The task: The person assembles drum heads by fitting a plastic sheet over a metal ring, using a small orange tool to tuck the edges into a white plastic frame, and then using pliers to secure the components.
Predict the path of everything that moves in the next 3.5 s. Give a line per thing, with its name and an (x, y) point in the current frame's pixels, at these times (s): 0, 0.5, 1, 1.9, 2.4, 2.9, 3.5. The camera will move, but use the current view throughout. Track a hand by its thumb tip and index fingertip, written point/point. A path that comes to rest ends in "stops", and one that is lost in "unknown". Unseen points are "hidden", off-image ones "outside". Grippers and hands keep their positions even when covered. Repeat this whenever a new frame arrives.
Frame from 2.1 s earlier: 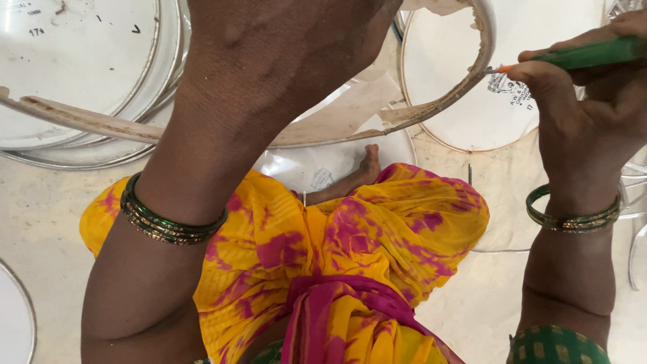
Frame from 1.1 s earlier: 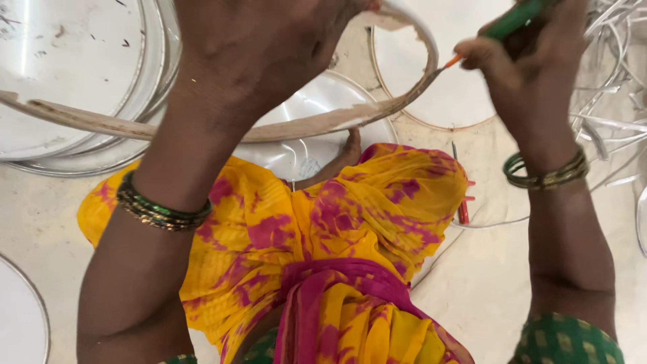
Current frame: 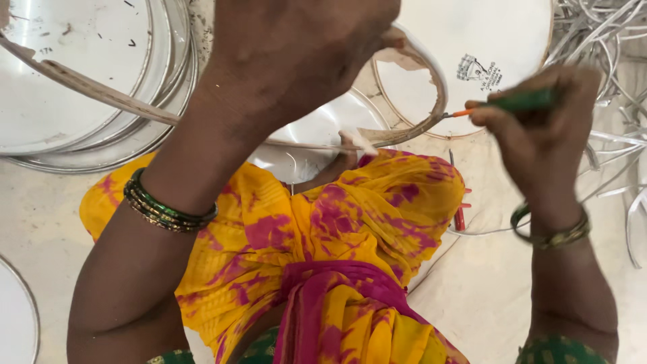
drum head ring with white rim and torn plastic film: (288, 144) (271, 149) (278, 148) (264, 157) (269, 152) (280, 150) (286, 156)
green-handled screwdriver with orange shaft: (500, 104) (461, 121) (483, 86) (506, 84) (503, 102) (493, 127) (465, 94)
left hand: (390, 44)/(358, 35) (365, 45)/(340, 33) (377, 36)/(346, 23) (331, 48)/(301, 35) (323, 34)/(305, 32) (344, 39)/(322, 34) (338, 64)/(317, 62)
right hand: (471, 109)/(524, 84) (430, 130)/(459, 108) (458, 88)/(509, 63) (585, 32)/(530, 54) (570, 71)/(519, 88) (538, 111)/(538, 104) (475, 43)/(480, 47)

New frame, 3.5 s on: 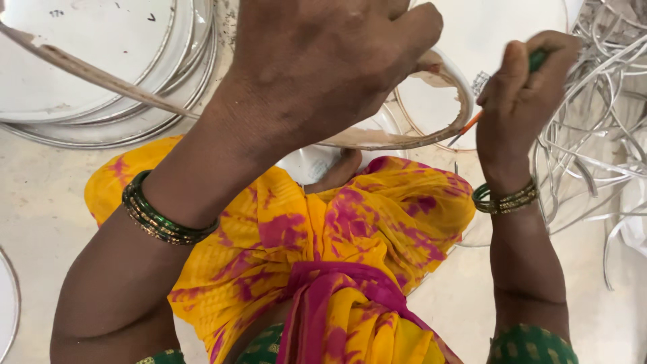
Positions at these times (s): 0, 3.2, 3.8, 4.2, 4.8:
drum head ring with white rim and torn plastic film: (334, 139) hidden (288, 120) (284, 110) (268, 124)
green-handled screwdriver with orange shaft: (495, 101) (510, 135) (492, 153) (489, 161) (502, 144)
right hand: (514, 52)/(516, 56) (530, 115)/(549, 116) (524, 145)/(543, 145) (523, 162)/(542, 157) (534, 133)/(554, 130)

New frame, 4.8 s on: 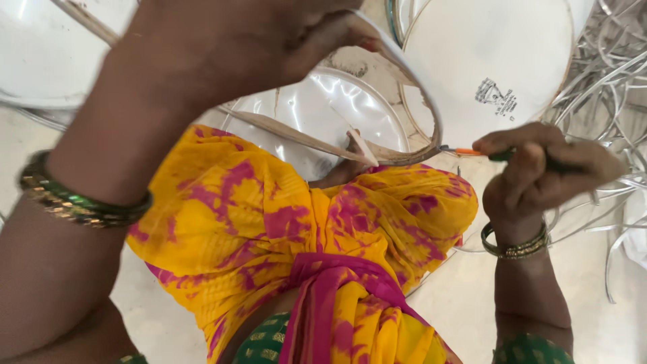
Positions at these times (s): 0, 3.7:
green-handled screwdriver with orange shaft: (500, 155) (560, 67)
right hand: (532, 145)/(551, 143) (554, 69)/(580, 60)

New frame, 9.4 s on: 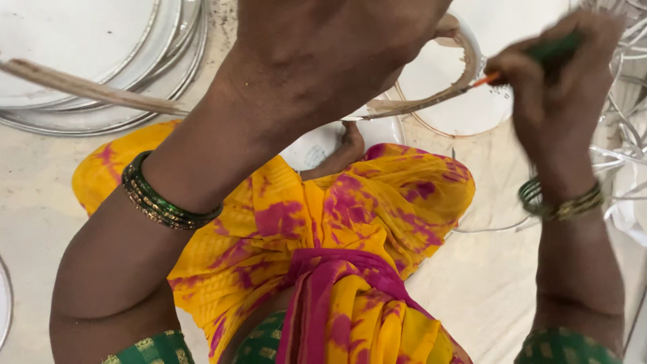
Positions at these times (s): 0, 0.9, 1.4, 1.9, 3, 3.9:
drum head ring with white rim and torn plastic film: hidden (323, 126) (316, 131) (309, 135) hidden hidden
green-handled screwdriver with orange shaft: (526, 61) (499, 109) (492, 103) (486, 98) hidden (420, 100)
right hand: (515, 58)/(549, 42) (511, 86)/(525, 74) (455, 100)/(483, 97) (525, 36)/(511, 44) (383, 89)/(407, 82) (437, 120)/(445, 105)

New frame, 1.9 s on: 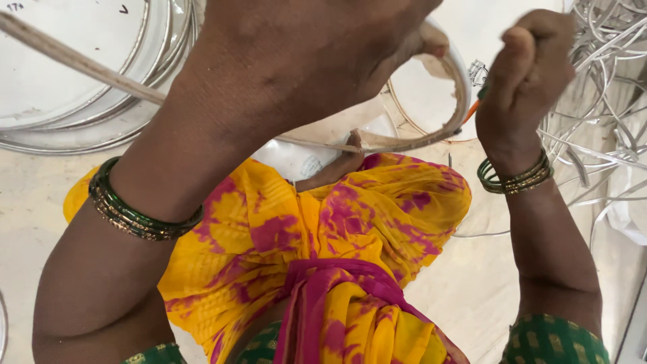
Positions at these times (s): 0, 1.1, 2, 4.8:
green-handled screwdriver with orange shaft: (482, 96) hidden (410, 100) (459, 18)
right hand: (519, 32)/(506, 40) (376, 88)/(401, 81) (426, 120)/(436, 104) outside

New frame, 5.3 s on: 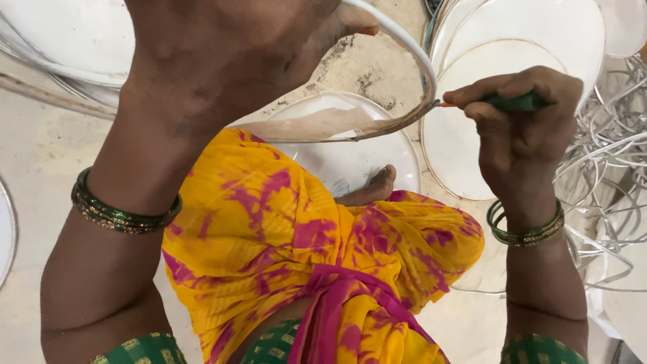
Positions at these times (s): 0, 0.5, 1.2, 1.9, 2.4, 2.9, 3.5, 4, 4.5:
drum head ring with white rim and torn plastic film: (268, 130) (268, 136) (316, 141) (312, 135) (293, 136) (275, 138) (297, 144) (301, 147) (283, 134)
green-handled screwdriver with orange shaft: (495, 101) (483, 71) (462, 131) (446, 122) (435, 116) (427, 89) (393, 104) (375, 112) hidden
left hand: (318, 22)/(298, 1) (322, 39)/(305, 16) (369, 89)/(326, 67) (386, 59)/(363, 37) unknown
right hand: (476, 95)/(511, 90) (487, 57)/(505, 43) (478, 107)/(483, 90) (419, 157)/(427, 149) (420, 122)/(431, 119) (413, 95)/(406, 91) (324, 142)/(344, 126) (324, 140)/(331, 138) (338, 169)/(337, 160)

